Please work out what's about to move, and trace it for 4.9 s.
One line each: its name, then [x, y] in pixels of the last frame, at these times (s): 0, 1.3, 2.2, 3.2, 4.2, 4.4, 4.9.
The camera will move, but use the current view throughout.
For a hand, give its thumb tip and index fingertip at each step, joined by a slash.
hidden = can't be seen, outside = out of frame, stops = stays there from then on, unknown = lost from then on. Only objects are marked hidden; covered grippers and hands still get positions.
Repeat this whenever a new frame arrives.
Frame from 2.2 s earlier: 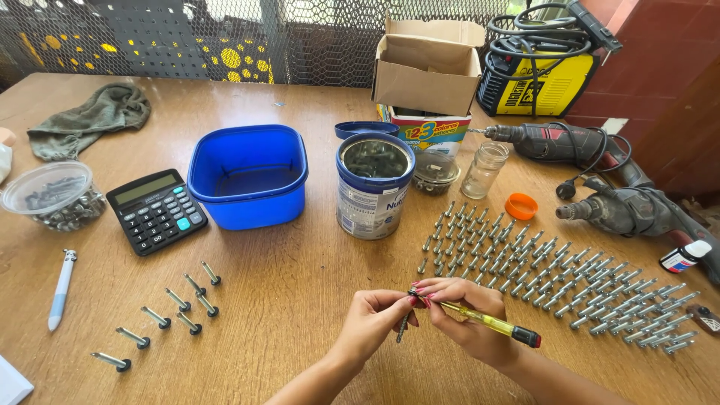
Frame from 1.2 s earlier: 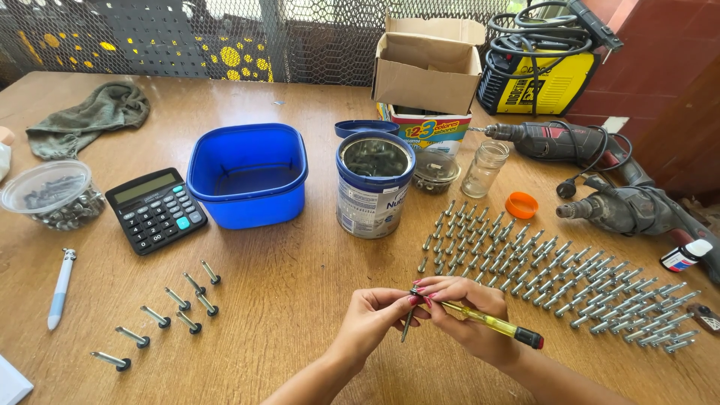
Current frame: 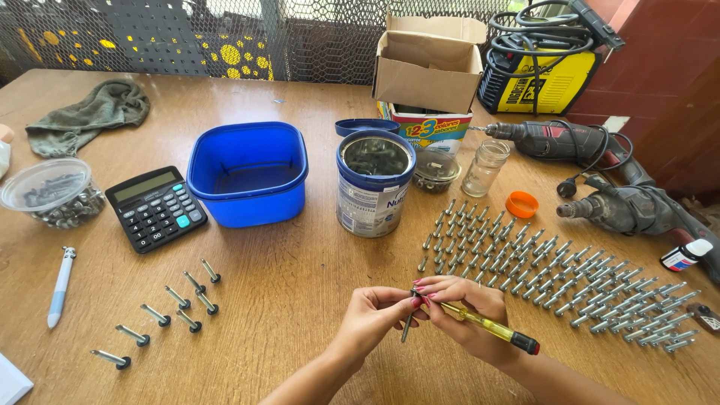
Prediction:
left hand: [419, 300]/[424, 301] [415, 296]/[424, 302] [418, 301]/[427, 301] [419, 302]/[423, 317] [421, 305]/[420, 314] [419, 305]/[424, 317] [421, 301]/[428, 314]

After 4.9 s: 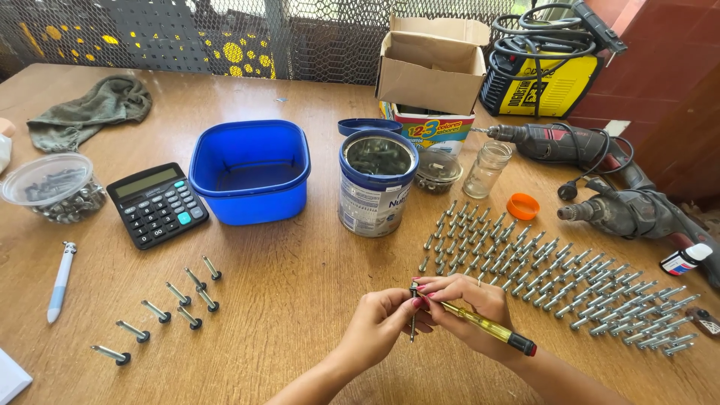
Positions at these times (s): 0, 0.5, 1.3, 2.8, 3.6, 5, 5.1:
yellow screwdriver with black and red cap: [495, 330] [488, 337] [485, 339] [490, 340] [486, 342] [494, 336] [485, 339]

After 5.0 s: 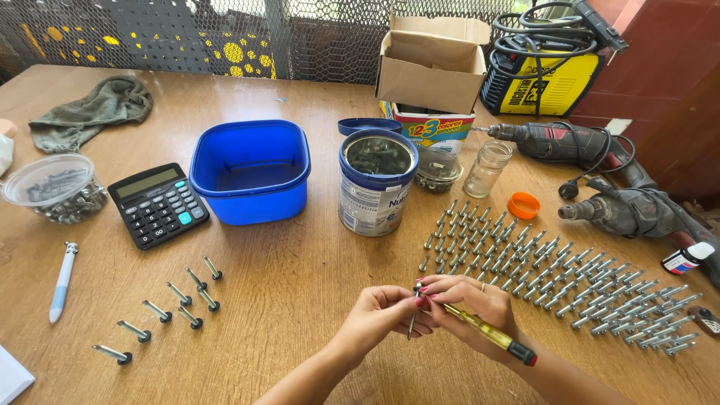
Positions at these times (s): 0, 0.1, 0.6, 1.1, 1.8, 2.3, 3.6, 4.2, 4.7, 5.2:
yellow screwdriver with black and red cap: [495, 335] [485, 339] [483, 345] [482, 345] [486, 345] [482, 348] [490, 344] [498, 341] [482, 350] [491, 350]
left hand: [421, 300]/[430, 310] [424, 309]/[422, 306] [419, 306]/[418, 314] [426, 311]/[421, 312] [419, 304]/[430, 313] [420, 308]/[416, 311] [425, 308]/[422, 309] [421, 303]/[437, 304] [421, 309]/[414, 311] [424, 306]/[424, 304]

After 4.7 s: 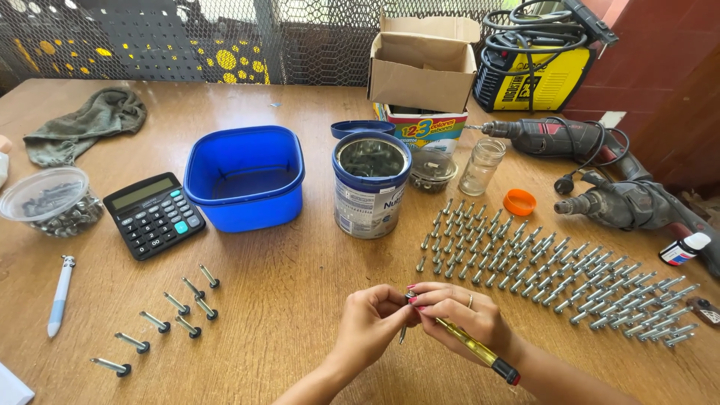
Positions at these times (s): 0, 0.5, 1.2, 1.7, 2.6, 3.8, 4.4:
yellow screwdriver with black and red cap: [480, 350] [489, 350] [494, 341] [486, 350] [506, 345] [479, 321] [458, 330]
silver screw with washer: [406, 317] [410, 317] [419, 312] [411, 317] [422, 315] [414, 306] [417, 304]
left hand: [419, 310]/[412, 312] [422, 307]/[422, 305] [420, 307]/[431, 304] [422, 311]/[426, 314] [422, 306]/[438, 309] [420, 305]/[429, 299] [425, 307]/[425, 296]
right hand: [419, 319]/[424, 316] [424, 317]/[430, 313] [430, 308]/[435, 307] [423, 316]/[428, 315] [438, 313]/[446, 311] [433, 288]/[424, 283] [410, 315]/[410, 312]

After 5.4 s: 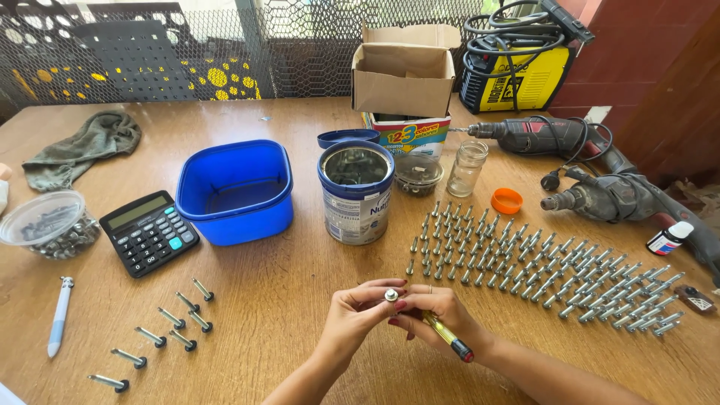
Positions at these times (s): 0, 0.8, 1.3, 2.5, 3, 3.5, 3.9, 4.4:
yellow screwdriver with black and red cap: [444, 333] [447, 313] [444, 310] [374, 179] [265, 280] [224, 300] [318, 273] [460, 322]
silver screw with washer: [393, 300] [394, 296] [397, 296] [357, 177] hidden hidden hidden hidden
silver screw with washer: [204, 290] [204, 290] [204, 290] [204, 290] [204, 290] [200, 288] [262, 256] [387, 283]
left hand: [401, 304]/[403, 294] [390, 288]/[400, 282] [391, 290]/[399, 282] [394, 313]/[397, 310] [415, 339]/[407, 341] [404, 335]/[408, 330] [412, 325]/[402, 331] [391, 300]/[401, 292]
right hand: [392, 323]/[387, 313] [397, 321]/[394, 330] [394, 320]/[398, 326] [354, 162]/[359, 155] [233, 263]/[225, 258] [212, 269]/[198, 282] [280, 252]/[269, 243] [413, 288]/[408, 279]

